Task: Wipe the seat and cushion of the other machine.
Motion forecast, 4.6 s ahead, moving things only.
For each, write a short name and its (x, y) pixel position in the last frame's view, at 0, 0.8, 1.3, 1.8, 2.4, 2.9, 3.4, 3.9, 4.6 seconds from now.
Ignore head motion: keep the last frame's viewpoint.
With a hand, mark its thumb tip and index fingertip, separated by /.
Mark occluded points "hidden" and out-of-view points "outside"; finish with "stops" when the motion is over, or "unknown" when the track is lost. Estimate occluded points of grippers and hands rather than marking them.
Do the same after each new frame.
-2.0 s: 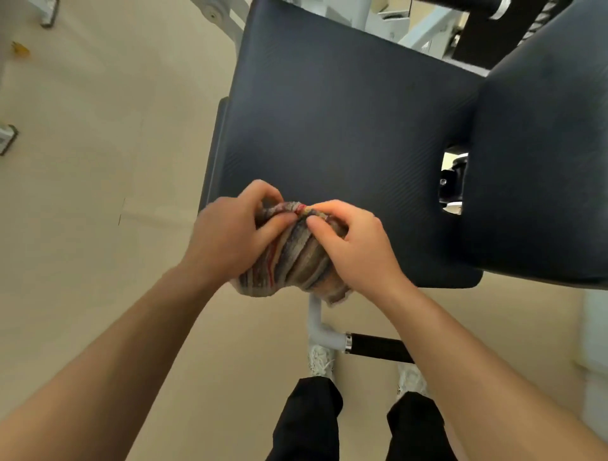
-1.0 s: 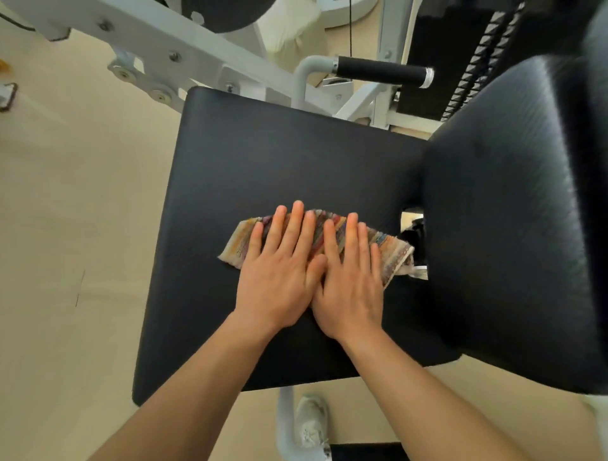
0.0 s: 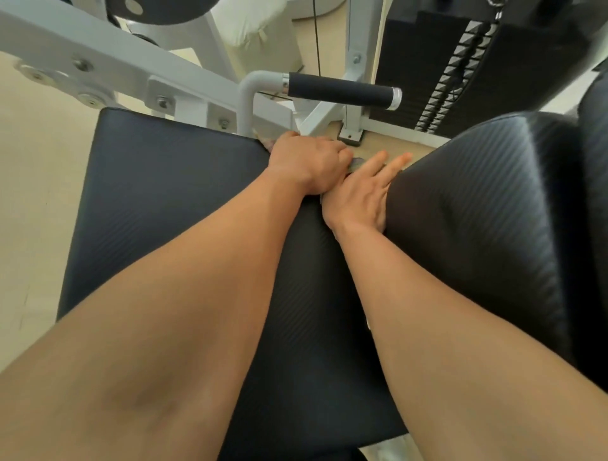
striped multicolored towel: (353, 165) (384, 168) (368, 181) (319, 160) (290, 144) (158, 134) (163, 140) (194, 139) (204, 396)
left hand: (346, 149)/(340, 162) (379, 159)/(387, 163) (400, 167)/(406, 181) (327, 143)/(318, 153) (285, 140)/(279, 143) (134, 94)/(146, 106) (137, 131)/(136, 105) (160, 116)/(158, 119) (194, 417)/(167, 369)
right hand: (337, 167)/(389, 150) (339, 182)/(390, 172) unknown

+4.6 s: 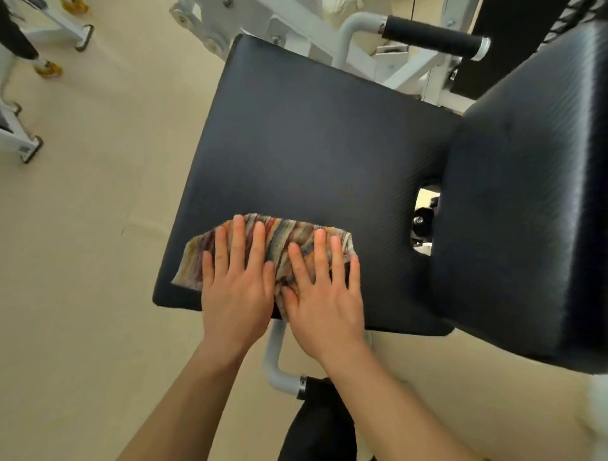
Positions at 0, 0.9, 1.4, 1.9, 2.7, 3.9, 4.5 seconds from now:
striped multicolored towel: (275, 252) (233, 284) (192, 288) (190, 280) (200, 155) (221, 72) (229, 72)
left hand: (267, 262)/(253, 227) (224, 291)/(211, 252) (171, 286)/(167, 251) (165, 270)/(168, 238) (193, 162)/(216, 152) (218, 94)/(227, 76) (222, 93)/(231, 76)
right hand: (284, 284)/(299, 244) (234, 321)/(247, 279) (190, 324)/(194, 283) (184, 311)/(191, 271) (197, 161)/(206, 125) (223, 91)/(235, 66) (229, 91)/(238, 54)

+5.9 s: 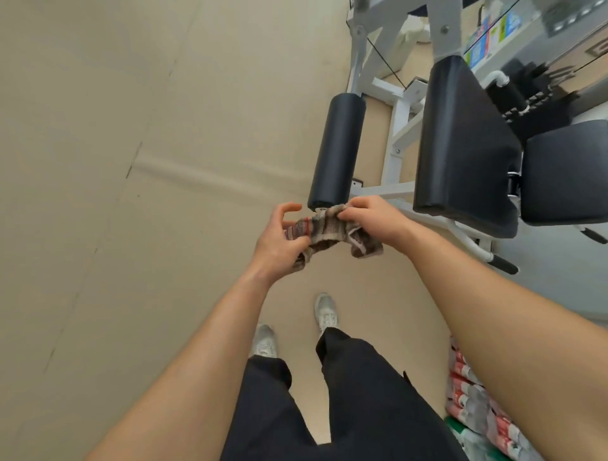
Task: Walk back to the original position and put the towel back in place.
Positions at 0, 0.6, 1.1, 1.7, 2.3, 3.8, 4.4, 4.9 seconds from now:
striped multicolored towel: (328, 232) (298, 100) outside outside outside outside outside outside
left hand: (308, 239)/(304, 210) (296, 45)/(298, 81) outside outside outside outside outside outside
right hand: (339, 214)/(338, 221) (308, 106)/(310, 94) outside outside outside outside outside outside

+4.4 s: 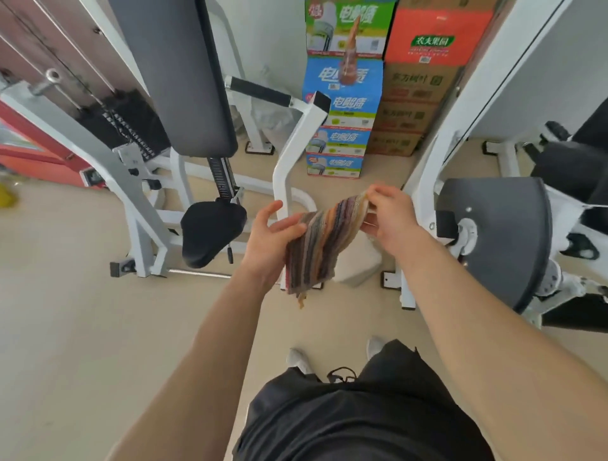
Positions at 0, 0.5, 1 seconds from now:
striped multicolored towel: (321, 242) (352, 234) (378, 241)
left hand: (302, 225)/(286, 206) (346, 212)/(347, 198) (354, 248)/(355, 238)
right hand: (366, 194)/(364, 187) (358, 242)/(351, 217) (390, 226)/(377, 230)

